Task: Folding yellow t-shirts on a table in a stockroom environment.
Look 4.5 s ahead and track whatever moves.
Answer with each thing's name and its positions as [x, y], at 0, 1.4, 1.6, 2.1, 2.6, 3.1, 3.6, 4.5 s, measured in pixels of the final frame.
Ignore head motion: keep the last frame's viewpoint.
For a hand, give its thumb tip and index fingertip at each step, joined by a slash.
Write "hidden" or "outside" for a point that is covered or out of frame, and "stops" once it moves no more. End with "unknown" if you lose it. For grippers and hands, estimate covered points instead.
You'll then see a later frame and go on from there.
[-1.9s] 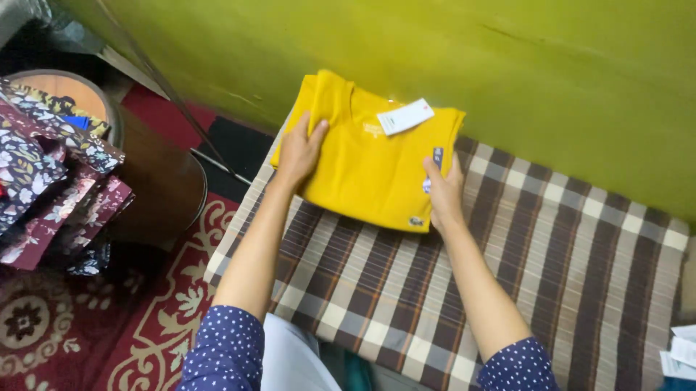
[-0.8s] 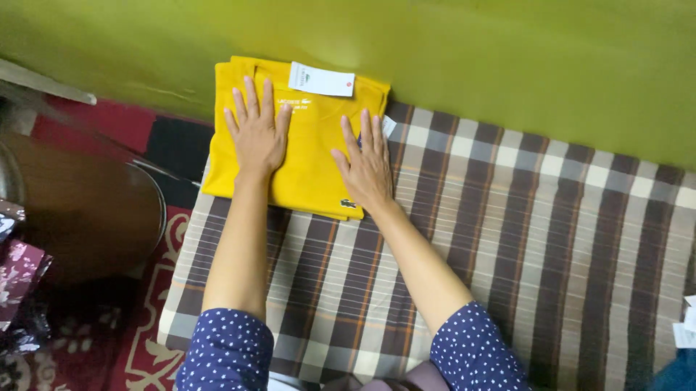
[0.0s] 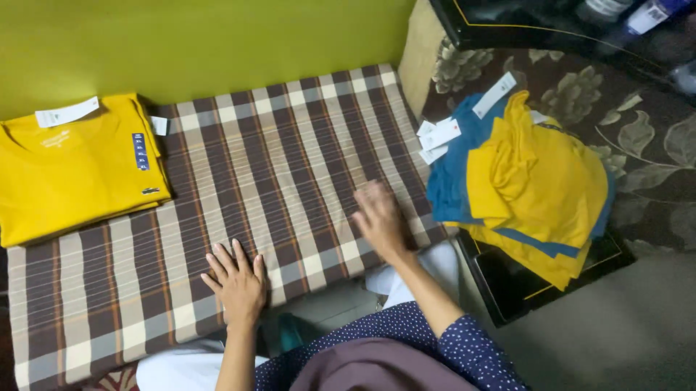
loose yellow t-shirt with tag: [538, 182] [325, 223] [322, 219] [323, 208] [300, 195] [302, 196] [308, 200] [319, 235]
left hand: [260, 260]/[234, 242] [233, 277]/[225, 268] [224, 271]/[217, 268] [260, 199]/[247, 192] [174, 193]/[174, 178] [257, 192]/[232, 175] [226, 182]/[231, 165] [282, 231]/[266, 215]
right hand: [355, 213]/[356, 189] [309, 248]/[312, 223] [370, 223]/[375, 199] [361, 166]/[372, 151] [376, 138]/[385, 129] [308, 172]/[314, 146] [326, 144]/[331, 137] [352, 206]/[358, 187]

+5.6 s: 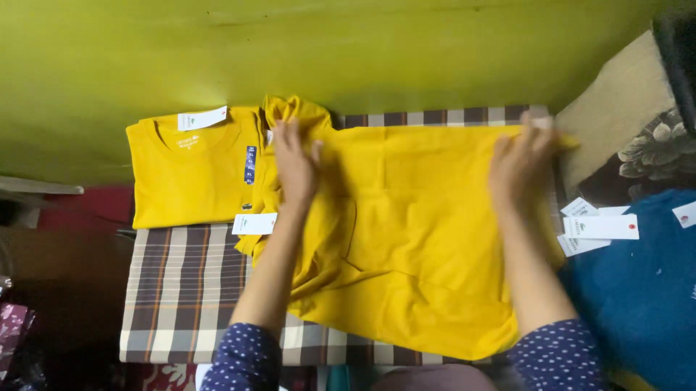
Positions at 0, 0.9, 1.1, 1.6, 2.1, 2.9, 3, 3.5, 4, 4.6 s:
loose yellow t-shirt with tag: [408, 234] [404, 210] [405, 197] [405, 214] [399, 225] [384, 248] [373, 242] [388, 251] [393, 249] [394, 243]
left hand: [315, 140]/[294, 119] [262, 134]/[252, 133] [308, 125]/[269, 111] [315, 201]/[307, 194] [268, 336]/[256, 325] [235, 286]/[207, 276] [229, 280]/[186, 288] [246, 288]/[219, 287] [330, 365]/[326, 362] [315, 251]/[291, 231]
right hand: [511, 135]/[529, 115] [526, 132]/[546, 135] [506, 120]/[540, 94] [486, 228]/[497, 205] [478, 300]/[484, 281] [494, 269]/[513, 246] [489, 261]/[507, 240] [509, 313]/[530, 293] [559, 348]/[569, 320] [512, 257]/[530, 235]

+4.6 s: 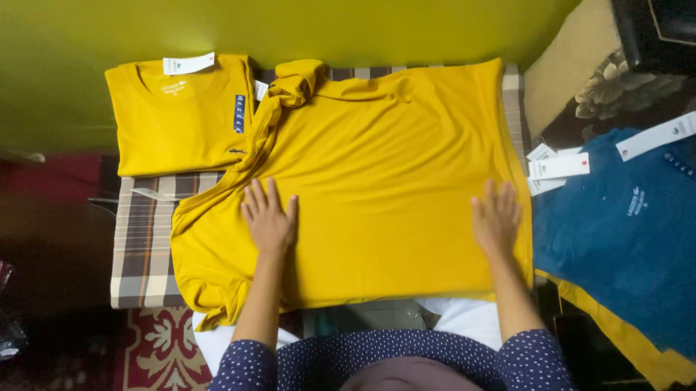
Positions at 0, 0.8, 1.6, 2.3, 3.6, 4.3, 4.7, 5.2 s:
loose yellow t-shirt with tag: [370, 190] [374, 196] [370, 186] [361, 194] [360, 197] [369, 168] [373, 157] [363, 152]
left hand: [294, 198]/[270, 181] [315, 97]/[313, 75] [277, 194]/[254, 174] [197, 248]/[171, 237] [225, 325]/[231, 335] [172, 170]/[167, 164] [212, 153]/[188, 141] [173, 182]/[162, 191]
right hand: [475, 201]/[491, 181] [485, 87]/[509, 78] [475, 170]/[495, 153] [481, 247]/[496, 225] [517, 283]/[514, 258] [472, 220]/[466, 218] [473, 265]/[482, 265] [498, 192]/[500, 190]

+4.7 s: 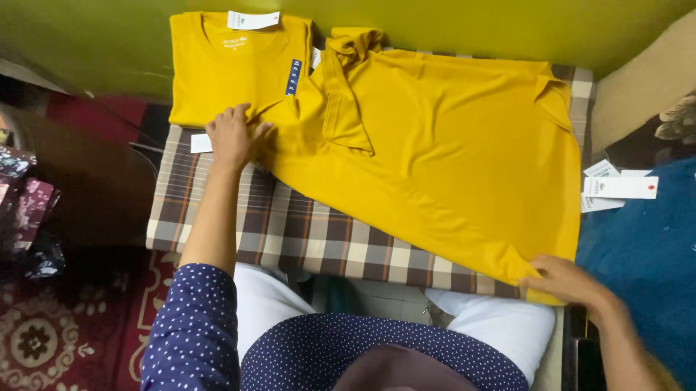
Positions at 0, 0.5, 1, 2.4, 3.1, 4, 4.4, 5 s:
loose yellow t-shirt with tag: [435, 152] [426, 145] [410, 171] [404, 199] [402, 202] [383, 197] [363, 201] [368, 208]
left hand: [271, 123]/[248, 107] [230, 146]/[217, 153] [215, 190]/[211, 197] [349, 241]/[334, 214] [208, 222]/[198, 231] [241, 221]/[228, 209] [187, 208]/[251, 207] [231, 215]/[218, 193]
right hand: [520, 282]/[529, 283] [563, 210]/[564, 208] [560, 223]/[565, 244] [422, 261]/[426, 233] [558, 278]/[581, 282] [296, 225]/[278, 210] [281, 247]/[285, 244] [313, 222]/[318, 200]

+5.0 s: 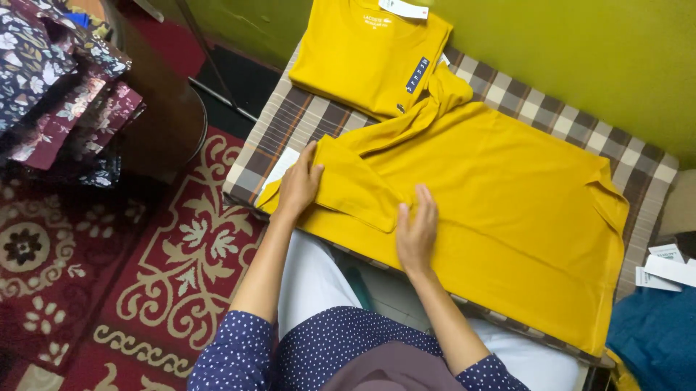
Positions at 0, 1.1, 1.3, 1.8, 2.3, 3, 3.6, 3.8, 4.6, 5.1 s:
loose yellow t-shirt with tag: [462, 212] [458, 205] [462, 208] [451, 207] [453, 212] [456, 225] [468, 225] [452, 234] [449, 239] [448, 239]
left hand: [321, 167]/[315, 142] [315, 87]/[300, 91] [312, 145]/[299, 152] [341, 170]/[325, 142] [417, 225]/[414, 197] [472, 130]/[470, 109] [449, 128]/[445, 127] [424, 172]/[419, 173] [463, 192]/[455, 161] [459, 220]/[467, 208]
right hand: [404, 205]/[415, 186] [356, 215]/[361, 184] [356, 216]/[361, 185] [430, 224]/[443, 200] [548, 287]/[570, 274] [606, 207]/[629, 197] [627, 231]/[627, 231] [616, 285]/[609, 282] [541, 242]/[563, 223] [477, 205]/[493, 185]

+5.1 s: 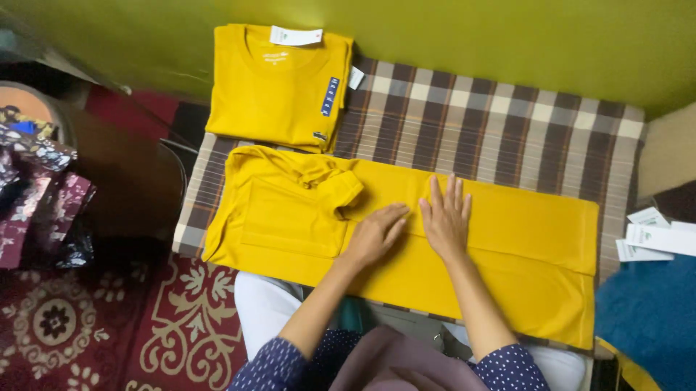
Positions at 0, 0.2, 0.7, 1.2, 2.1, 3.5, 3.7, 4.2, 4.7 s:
loose yellow t-shirt with tag: [402, 244] [411, 237] [390, 224] [386, 224] [400, 236] [393, 230] [393, 231] [386, 225] [383, 232]
left hand: [405, 224]/[412, 209] [281, 181]/[289, 180] [243, 125]/[245, 124] [238, 137]/[230, 131] [272, 155]/[250, 141] [258, 147]/[265, 159] [263, 174]/[261, 191] [237, 136]/[223, 130] [280, 166]/[257, 148]
right hand: [423, 203]/[434, 178] [351, 209]/[370, 160] [364, 191]/[367, 163] [363, 193]/[364, 167] [452, 218]/[466, 195] [358, 154]/[362, 151] [352, 174]/[362, 165] [360, 172]/[364, 152] [407, 203]/[411, 177]

